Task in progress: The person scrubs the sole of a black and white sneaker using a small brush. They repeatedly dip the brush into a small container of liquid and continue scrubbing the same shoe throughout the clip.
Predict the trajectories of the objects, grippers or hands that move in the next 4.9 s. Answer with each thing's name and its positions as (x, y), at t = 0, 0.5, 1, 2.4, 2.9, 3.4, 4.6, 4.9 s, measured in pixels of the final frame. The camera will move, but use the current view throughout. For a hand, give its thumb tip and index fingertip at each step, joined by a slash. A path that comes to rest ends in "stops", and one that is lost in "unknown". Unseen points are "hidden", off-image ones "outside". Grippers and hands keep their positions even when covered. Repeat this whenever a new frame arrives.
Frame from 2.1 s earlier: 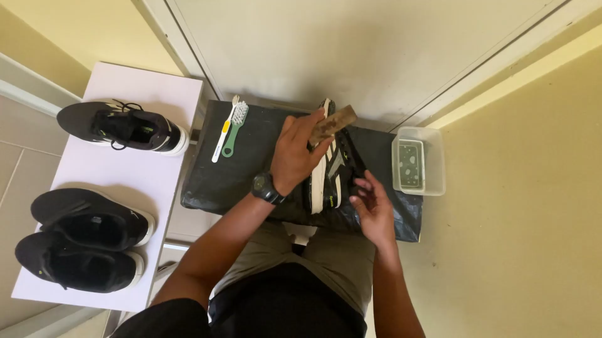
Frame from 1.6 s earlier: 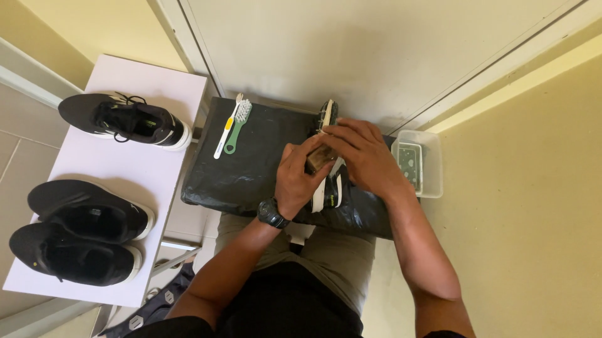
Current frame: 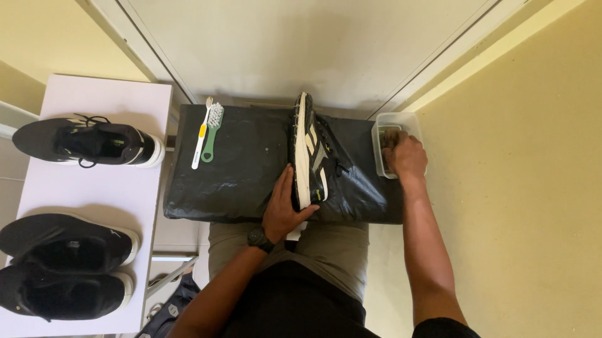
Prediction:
wooden scrub brush: (390, 140) (394, 141) (419, 126) (407, 144) (451, 152) (460, 143) (427, 140) (410, 146)
right hand: (387, 150)/(400, 139) (388, 150)/(400, 137) (410, 136)/(439, 115) (396, 151)/(422, 140) (431, 153)/(475, 158) (442, 148)/(486, 143) (419, 147)/(450, 135) (404, 154)/(425, 138)

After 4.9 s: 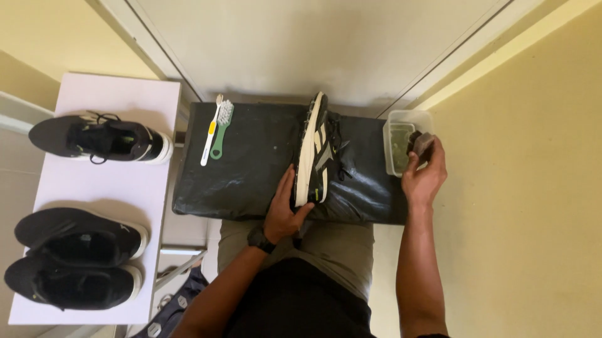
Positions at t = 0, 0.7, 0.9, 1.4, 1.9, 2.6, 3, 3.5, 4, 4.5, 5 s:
wooden scrub brush: (420, 145) (425, 144) (423, 147) (422, 149) (422, 146) (300, 171) (267, 188) (326, 145) (361, 128) (271, 187) (274, 183)
black and white striped sneaker: (314, 152) (301, 160) (301, 160) (310, 170) (308, 171) (305, 174) (307, 169) (307, 173) (310, 170) stops
left hand: (313, 204)/(291, 169) (299, 211)/(258, 170) (307, 212)/(256, 180) (289, 205)/(268, 173) (301, 216)/(261, 173) (295, 218)/(263, 175) (296, 214)/(268, 178) stops
right hand: (413, 152)/(436, 136) (418, 150)/(442, 136) (415, 155)/(439, 141) (417, 154)/(439, 141) (416, 152)/(436, 140) (307, 171)/(302, 161) (281, 189)/(267, 184) (328, 156)/(328, 142) (359, 137)/(367, 123) (276, 199)/(272, 187) (280, 192)/(274, 184)

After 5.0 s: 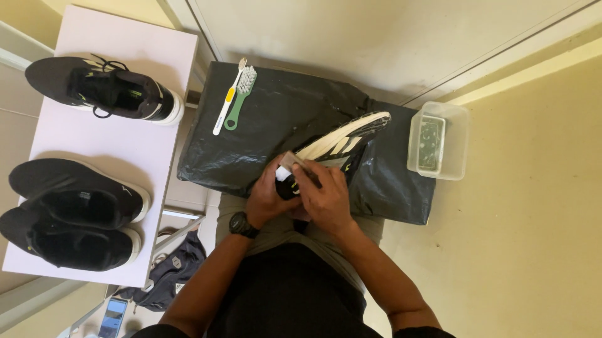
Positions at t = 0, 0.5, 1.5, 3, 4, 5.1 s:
wooden scrub brush: (293, 164) (385, 119) (278, 178) (385, 126) (338, 141) (343, 145)
right hand: (298, 176)/(294, 166) (381, 130)/(390, 120) (283, 186)/(275, 180) (379, 145)/(391, 129) (340, 159)/(343, 149) (344, 165)/(349, 157)

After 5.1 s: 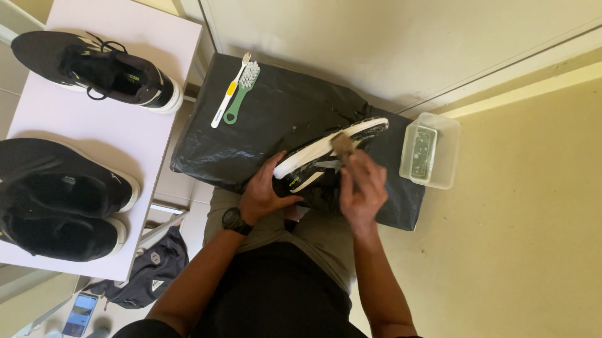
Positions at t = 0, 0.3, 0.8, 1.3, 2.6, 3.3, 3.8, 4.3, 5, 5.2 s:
wooden scrub brush: (343, 147) (287, 179) (359, 133) (396, 128) (366, 137) (327, 134) (387, 113) (295, 159) (302, 146) (338, 126)
black and white striped sneaker: (325, 157) (328, 156) (324, 157) (327, 156) (323, 142) (326, 143) (327, 144) (329, 141) (328, 139) (325, 144)
left hand: (302, 198)/(281, 154) (302, 196)/(284, 154) (302, 198)/(281, 154) (302, 197)/(281, 154) (305, 177)/(279, 139) (304, 183)/(282, 141) stops
right hand: (343, 167)/(349, 160) (296, 190)/(290, 184) (358, 149)/(365, 138) (389, 138)/(401, 131) (361, 157)/(375, 147) (328, 152)/(330, 144) (381, 127)/(393, 118) (302, 174)/(301, 166) (307, 163)/(306, 153) (338, 145)/(343, 135)

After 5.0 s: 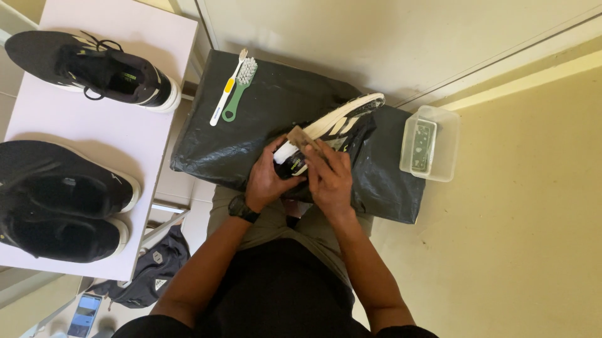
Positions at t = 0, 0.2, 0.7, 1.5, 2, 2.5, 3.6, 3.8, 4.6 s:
wooden scrub brush: (302, 141) (337, 120) (380, 104) (300, 149) (324, 129) (381, 108) (289, 154) (304, 139) (392, 102)
right hand: (307, 158)/(306, 147) (338, 139)/(342, 128) (375, 119)/(387, 110) (305, 166)/(306, 157) (330, 146)/(330, 136) (377, 123)/(388, 113) (302, 166)/(293, 158) (313, 153)/(308, 143) (384, 116)/(396, 107)

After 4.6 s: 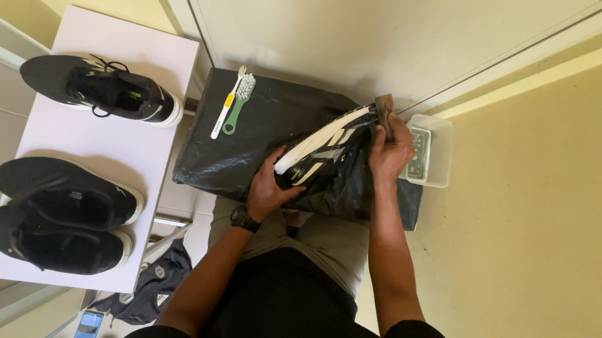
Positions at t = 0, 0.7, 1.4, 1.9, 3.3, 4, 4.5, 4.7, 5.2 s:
wooden scrub brush: (385, 112) (281, 168) (343, 122) (379, 109) (295, 153) (379, 111) (385, 112) (385, 111) (360, 124)
right hand: (378, 126)/(389, 117) (291, 180)/(286, 172) (349, 138)/(350, 127) (375, 123)/(384, 114) (304, 168)/(304, 157) (375, 126)/(388, 117) (378, 127)/(390, 118) (377, 126)/(390, 116) (356, 140)/(370, 129)

